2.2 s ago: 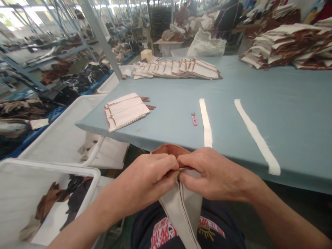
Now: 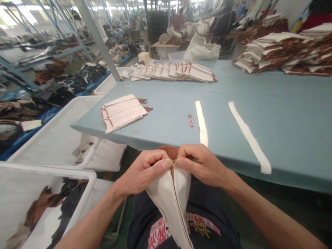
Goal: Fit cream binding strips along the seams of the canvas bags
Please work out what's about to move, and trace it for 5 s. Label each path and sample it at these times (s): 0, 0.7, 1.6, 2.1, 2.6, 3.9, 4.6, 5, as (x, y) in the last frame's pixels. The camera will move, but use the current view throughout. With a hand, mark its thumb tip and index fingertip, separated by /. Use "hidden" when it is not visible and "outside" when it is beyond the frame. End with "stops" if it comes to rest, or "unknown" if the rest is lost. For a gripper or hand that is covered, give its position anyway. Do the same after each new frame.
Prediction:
cream canvas bag with brown lining: (171, 194) (167, 182) (183, 187) (180, 185) stops
cream binding strip: (202, 124) (202, 124) (202, 124) (203, 123) (203, 124) hidden (185, 122) (202, 154)
left hand: (175, 162)/(162, 176) (162, 165)/(159, 181) (192, 161)/(191, 168) (198, 152)/(201, 147) (200, 152)/(201, 149) (196, 157)/(202, 148) (213, 143)/(211, 138) (191, 146)/(198, 144)
right hand: (173, 161)/(184, 170) (165, 172)/(164, 169) (204, 150)/(203, 148) (207, 144)/(206, 148) (210, 121)/(209, 126) unknown

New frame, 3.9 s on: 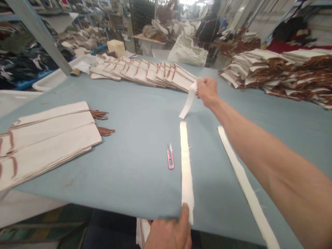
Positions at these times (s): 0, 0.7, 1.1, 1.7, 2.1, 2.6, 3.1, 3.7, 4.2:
cream canvas bag with brown lining: (143, 232) (143, 232) (143, 232) (143, 232) (143, 232) outside outside outside outside
cream binding strip: hidden (152, 224) outside outside outside outside outside hidden hidden

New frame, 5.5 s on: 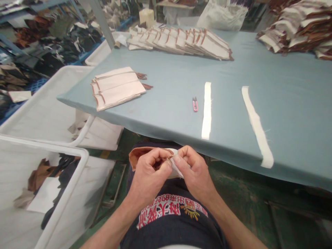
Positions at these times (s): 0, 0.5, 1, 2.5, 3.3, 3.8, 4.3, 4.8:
cream canvas bag with brown lining: (165, 166) (159, 177) (157, 191) hidden (153, 218) (147, 208) hidden (148, 229)
cream binding strip: (175, 160) (170, 178) (164, 173) (176, 207) (172, 212) (166, 210) (162, 218) (154, 226)
left hand: (172, 161)/(174, 164) (161, 164)/(164, 170) (156, 161)/(157, 166) (154, 169)/(166, 169) (156, 171)/(169, 170) (160, 171)/(150, 179) (162, 170)/(144, 188) (144, 178)/(126, 194)
right hand: (174, 155)/(179, 163) (163, 157)/(168, 167) (161, 149)/(162, 164) (167, 168)/(183, 176) (169, 166)/(178, 181) (173, 169)/(175, 178) (166, 173)/(172, 182) (166, 161)/(178, 175)

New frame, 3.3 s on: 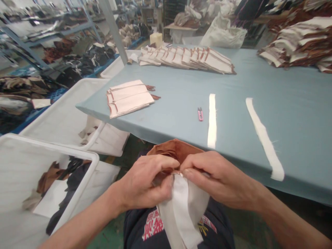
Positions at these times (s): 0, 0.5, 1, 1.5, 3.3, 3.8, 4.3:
cream canvas bag with brown lining: (176, 201) (171, 198) (170, 203) (172, 204) hidden hidden hidden
cream binding strip: (184, 211) (178, 210) (176, 215) (167, 223) hidden hidden hidden
cream canvas bag with brown lining: (130, 98) (130, 98) (130, 98) (130, 98) hidden (138, 87) (135, 123)
left hand: (167, 174)/(180, 172) (171, 174)/(161, 181) (175, 171)/(158, 188) (156, 180)/(142, 193) unknown

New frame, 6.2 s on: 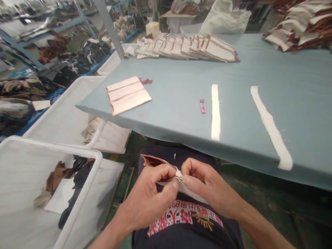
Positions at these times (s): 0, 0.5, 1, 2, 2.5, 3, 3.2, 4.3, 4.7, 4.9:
cream canvas bag with brown lining: (172, 178) (177, 178) (175, 177) (174, 180) (177, 173) (194, 172) (197, 169) (180, 149) stops
cream binding strip: (216, 112) (216, 112) (216, 112) (216, 112) (216, 112) (216, 112) (216, 112) (215, 99) (223, 83) (223, 78)
left hand: (176, 181)/(176, 194) (182, 177)/(180, 187) (175, 165)/(173, 179) (167, 166)/(168, 182) (180, 155)/(179, 170) (199, 144)/(197, 154) (204, 141)/(203, 145) (213, 141)/(213, 141) (210, 142)/(213, 143) (207, 145)/(211, 145)
right hand: (177, 176)/(188, 183) (181, 171)/(191, 182) (180, 168)/(180, 173) (180, 184)/(185, 193) (187, 168)/(191, 175) (213, 138)/(214, 134) (214, 137)/(215, 136) (220, 89)/(223, 86) (225, 57)/(229, 55) (222, 51)/(227, 47)

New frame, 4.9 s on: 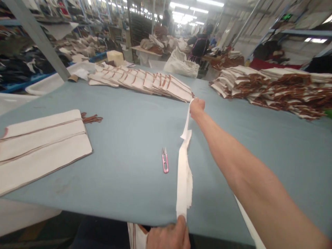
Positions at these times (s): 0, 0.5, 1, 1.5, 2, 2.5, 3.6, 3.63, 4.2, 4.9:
cream canvas bag with brown lining: (137, 235) (137, 235) (137, 235) (137, 235) (137, 235) outside outside outside outside outside
cream binding strip: (187, 120) (187, 84) hidden outside hidden outside hidden hidden hidden outside
left hand: (176, 227)/(181, 224) (179, 226)/(183, 220) outside unknown
right hand: (183, 98)/(187, 95) (207, 70)/(195, 81) unknown

